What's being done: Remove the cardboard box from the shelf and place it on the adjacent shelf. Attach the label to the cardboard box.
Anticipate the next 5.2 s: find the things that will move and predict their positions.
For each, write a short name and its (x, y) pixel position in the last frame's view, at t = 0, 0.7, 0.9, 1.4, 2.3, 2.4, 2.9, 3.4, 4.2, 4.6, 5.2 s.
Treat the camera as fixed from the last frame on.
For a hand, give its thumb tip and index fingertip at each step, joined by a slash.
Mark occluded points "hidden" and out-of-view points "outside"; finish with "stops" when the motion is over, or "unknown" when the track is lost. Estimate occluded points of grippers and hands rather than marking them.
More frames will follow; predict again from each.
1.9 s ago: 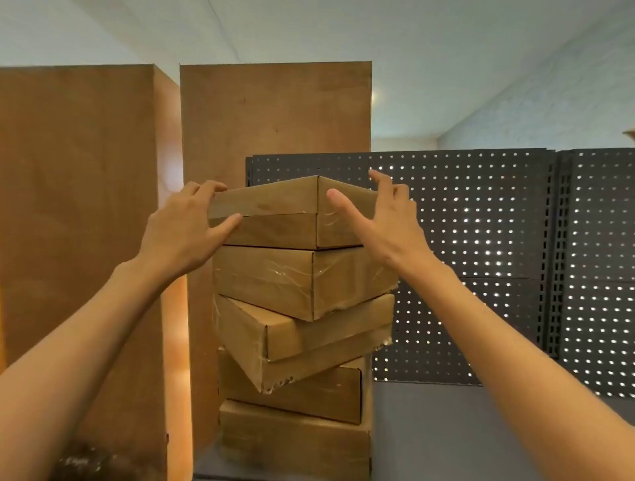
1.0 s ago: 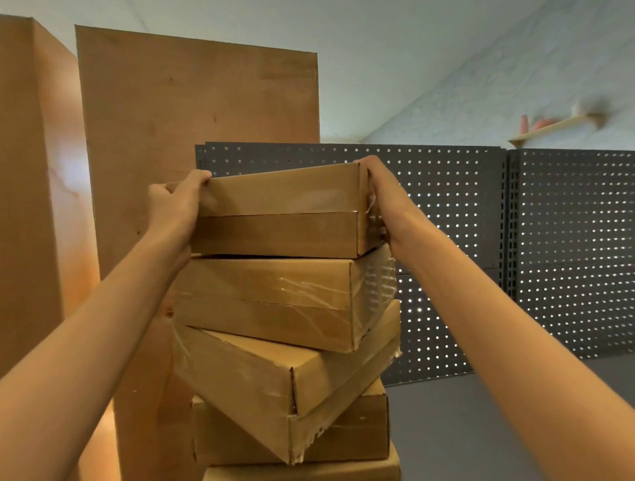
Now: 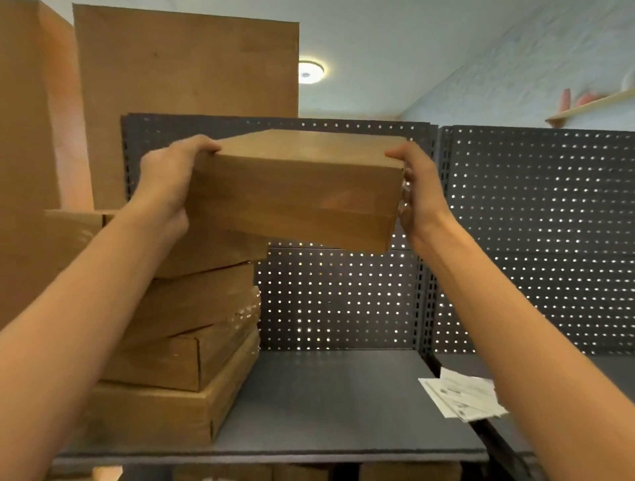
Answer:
brown cardboard box: (296, 188) (365, 331) (364, 360) (367, 391) (367, 372) (367, 372) (359, 371) stops
white shipping label: (471, 391) (471, 391) (471, 391) (471, 391) (471, 391) (471, 391) (471, 391) (471, 391) (470, 401) (473, 391) (483, 378)
left hand: (219, 133)/(196, 135) (307, 309)/(297, 300) (315, 343)/(301, 330) (321, 375)/(301, 357) (328, 357)/(305, 343) (328, 357)/(306, 342) (337, 354)/(318, 333) (439, 346)/(427, 331) (457, 346)/(449, 340) (460, 344)/(447, 334) (468, 346)/(460, 339)
right hand: (387, 149)/(378, 163) (441, 307)/(421, 303) (434, 338)/(425, 318) (427, 378)/(417, 351) (415, 359)/(405, 341) (416, 358)/(404, 340) (430, 349)/(428, 337) (488, 373)/(484, 358) (455, 378)/(458, 380) (458, 371)/(458, 369) (472, 349)/(463, 346)

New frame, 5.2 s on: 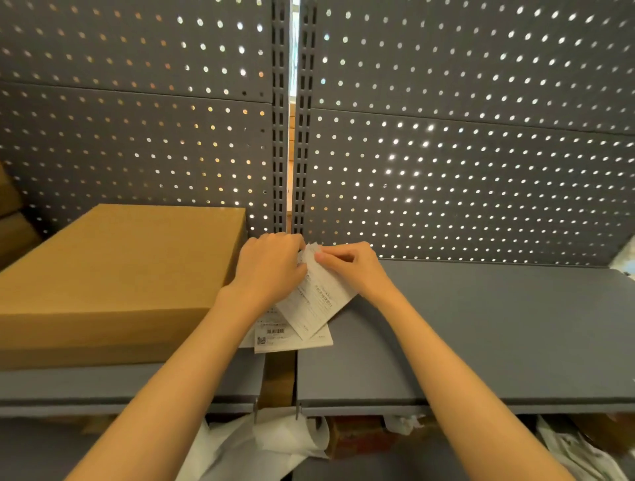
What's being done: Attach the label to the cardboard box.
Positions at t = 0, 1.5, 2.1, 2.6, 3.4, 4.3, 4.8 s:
white shipping label: (316, 293) (299, 233) (304, 231) (300, 251) (307, 273) (303, 277) (302, 277)
folded label strip with backing paper: hidden (300, 280) (305, 280) (291, 301) (317, 314) (321, 318) (321, 318)
left hand: (307, 251)/(306, 240) (267, 209)/(263, 203) (285, 214)/(281, 206) (287, 228)/(286, 223) (327, 237)/(329, 233) stops
right hand: (317, 254)/(310, 250) (321, 266)/(316, 248) (331, 233)/(328, 224) (346, 215)/(336, 227) (329, 232)/(330, 238) (325, 233)/(323, 237) (322, 232)/(313, 238)

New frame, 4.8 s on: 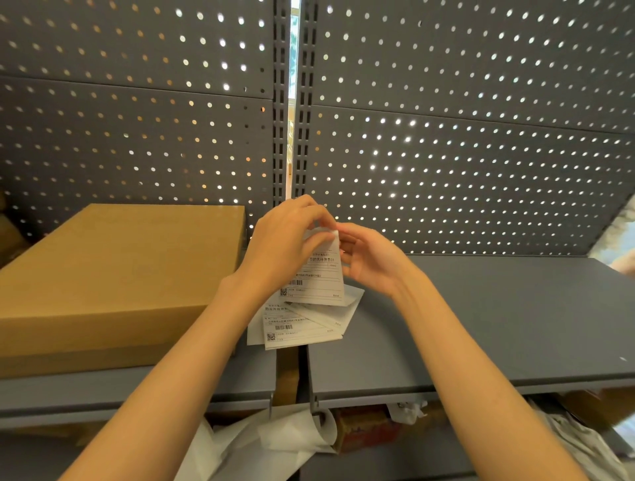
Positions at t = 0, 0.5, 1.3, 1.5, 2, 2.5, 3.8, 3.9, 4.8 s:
white shipping label: (315, 270) (315, 269) (309, 268) (309, 268) (306, 269) (319, 261) (320, 260) (320, 259) (304, 222)
folded label strip with backing paper: (330, 311) (336, 311) (333, 308) (333, 308) (325, 316) (340, 312) (346, 313) (345, 315) (337, 305)
left hand: (334, 228)/(333, 226) (332, 231)/(333, 229) (330, 229)/(331, 226) (332, 230)/(331, 226) (329, 227)/(331, 226) (324, 215)/(326, 218) (314, 212)/(316, 217) (312, 211)/(314, 216) (285, 183)/(288, 185)
right hand: (327, 227)/(319, 233) (328, 226)/(313, 233) (328, 225)/(311, 229) (328, 228)/(313, 230) (327, 227)/(308, 232) (329, 235)/(312, 244) (330, 246)/(326, 236) (331, 248)/(327, 238) (349, 263)/(345, 255)

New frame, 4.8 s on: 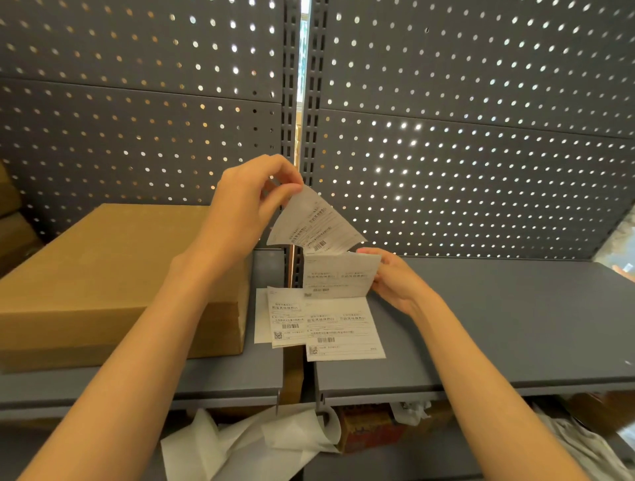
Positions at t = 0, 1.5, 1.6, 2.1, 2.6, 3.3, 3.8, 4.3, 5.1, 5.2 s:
white shipping label: (313, 223) (275, 245) (264, 239) (177, 189) (150, 189) (159, 228) (161, 237) (162, 246) (158, 241) (150, 242)
folded label strip with backing paper: (342, 305) (333, 334) stops
left hand: (294, 185)/(297, 187) (281, 186)/(285, 183) (269, 180)/(273, 175) (155, 150)/(143, 121) (107, 175)/(117, 174) (118, 208)/(98, 201) (122, 221)/(110, 215) (125, 227)/(114, 226) (116, 202)/(125, 210) (126, 202)/(140, 217)
right hand: (354, 264)/(350, 256) (288, 210)/(290, 208) (277, 204)/(278, 205) (208, 167)/(209, 164) (172, 161)/(171, 161) (187, 210)/(196, 205) (190, 223)/(185, 219) (190, 229)/(205, 233) (206, 211)/(205, 221) (187, 202)/(181, 216)

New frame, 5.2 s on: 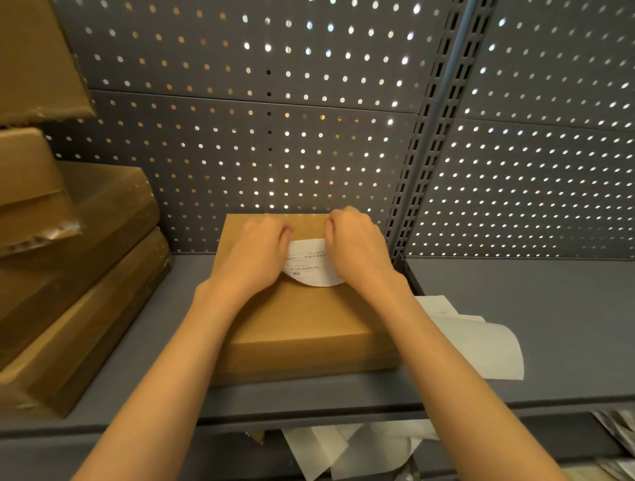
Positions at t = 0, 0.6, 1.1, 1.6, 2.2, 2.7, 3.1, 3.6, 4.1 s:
left hand: (284, 224)/(290, 236) (286, 254)/(284, 234) (290, 254)/(290, 234) (285, 273)/(283, 248) (301, 273)/(298, 245) (299, 295)/(295, 262) (285, 300)/(283, 261) (277, 295)/(275, 261) (239, 293)/(227, 284)
right hand: (336, 221)/(335, 237) (319, 249)/(316, 245) (313, 253)/(307, 240) (318, 267)/(315, 258) (320, 273)/(314, 252) (318, 294)/(315, 267) (338, 293)/(335, 263) (349, 290)/(344, 262) (379, 287)/(403, 269)

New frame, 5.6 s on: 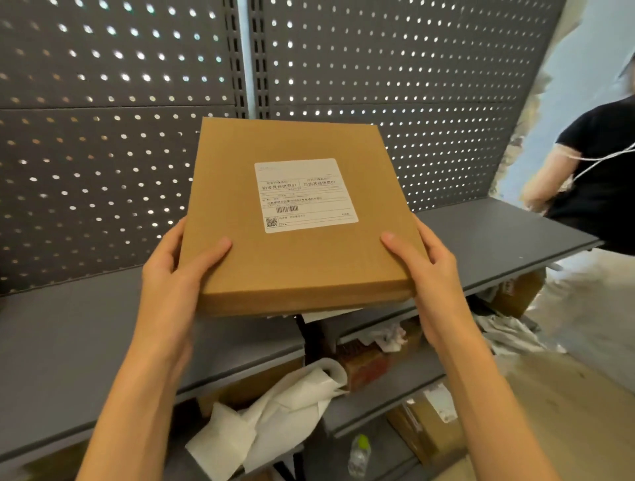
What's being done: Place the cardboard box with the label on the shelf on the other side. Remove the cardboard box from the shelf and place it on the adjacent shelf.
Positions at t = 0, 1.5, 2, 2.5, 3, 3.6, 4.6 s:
brown cardboard box: (301, 216) (551, 160) (560, 157) (543, 178) (533, 194) (528, 203) (559, 200)
white shipping label: (305, 195) (556, 147) (560, 145) (544, 164) (533, 180) (527, 186) (559, 181)
left hand: (226, 235)/(208, 206) (515, 169)/(502, 153) (536, 168)/(508, 158) (527, 184)/(501, 179) (517, 196)/(490, 192) (509, 200)/(486, 201) (526, 193)/(509, 181)
right hand: (385, 234)/(396, 207) (609, 169)/(608, 161) (599, 159)/(586, 151) (576, 178)/(560, 172) (563, 190)/(549, 185) (558, 192)/(542, 191) (573, 181)/(563, 163)

